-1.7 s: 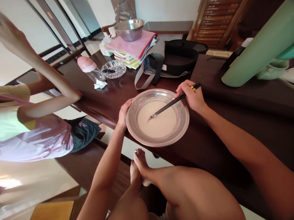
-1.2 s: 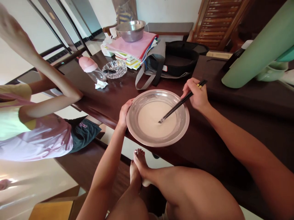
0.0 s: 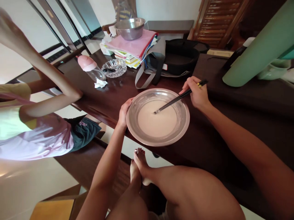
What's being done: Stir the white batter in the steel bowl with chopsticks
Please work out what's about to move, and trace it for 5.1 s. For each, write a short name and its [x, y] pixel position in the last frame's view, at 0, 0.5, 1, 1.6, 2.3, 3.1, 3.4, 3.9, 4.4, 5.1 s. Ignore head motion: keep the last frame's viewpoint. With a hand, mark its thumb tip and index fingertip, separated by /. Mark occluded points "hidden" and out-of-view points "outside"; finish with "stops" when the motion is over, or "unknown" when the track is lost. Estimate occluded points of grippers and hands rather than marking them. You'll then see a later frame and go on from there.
pair of black chopsticks: [180, 97] [175, 104] [181, 102] [181, 102] [176, 105] [183, 96] [180, 96] [175, 105] [180, 99] [176, 104]

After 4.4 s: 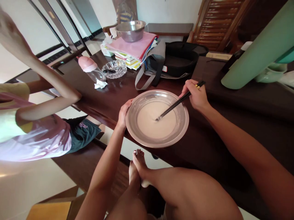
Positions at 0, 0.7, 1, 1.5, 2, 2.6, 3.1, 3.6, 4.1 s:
pair of black chopsticks: [180, 101] [175, 105] [176, 104] [181, 97] [174, 106] [178, 105] [179, 98] [178, 106] [178, 98]

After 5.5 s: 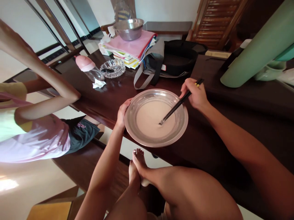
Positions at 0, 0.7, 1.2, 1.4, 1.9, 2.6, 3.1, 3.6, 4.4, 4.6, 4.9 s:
pair of black chopsticks: [181, 101] [176, 105] [179, 99] [174, 102] [177, 104] [174, 104] [178, 102] [174, 101] [178, 101] [178, 95] [177, 97]

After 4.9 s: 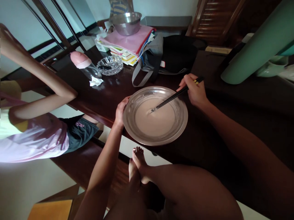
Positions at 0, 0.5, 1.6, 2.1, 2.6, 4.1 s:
pair of black chopsticks: [177, 95] [175, 102] [178, 99] [174, 105] [179, 101] [180, 100]

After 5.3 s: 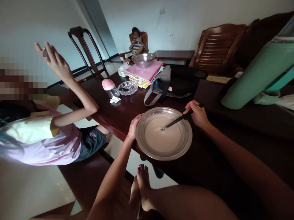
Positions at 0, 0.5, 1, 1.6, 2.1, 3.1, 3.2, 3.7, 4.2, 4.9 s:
pair of black chopsticks: [182, 117] [178, 124] [183, 123] [182, 123] [180, 120] [184, 122] [179, 123] [185, 121] [178, 120] [183, 118]

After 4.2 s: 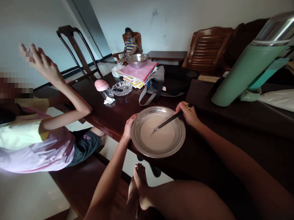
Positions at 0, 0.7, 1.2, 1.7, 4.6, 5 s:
pair of black chopsticks: [172, 119] [176, 117] [172, 121] [178, 120] stops
right hand: [180, 103]/[178, 110] [182, 102]/[179, 109] [180, 103]/[176, 110] [182, 102]/[179, 110] [188, 111]/[183, 119] [191, 112]/[185, 117]

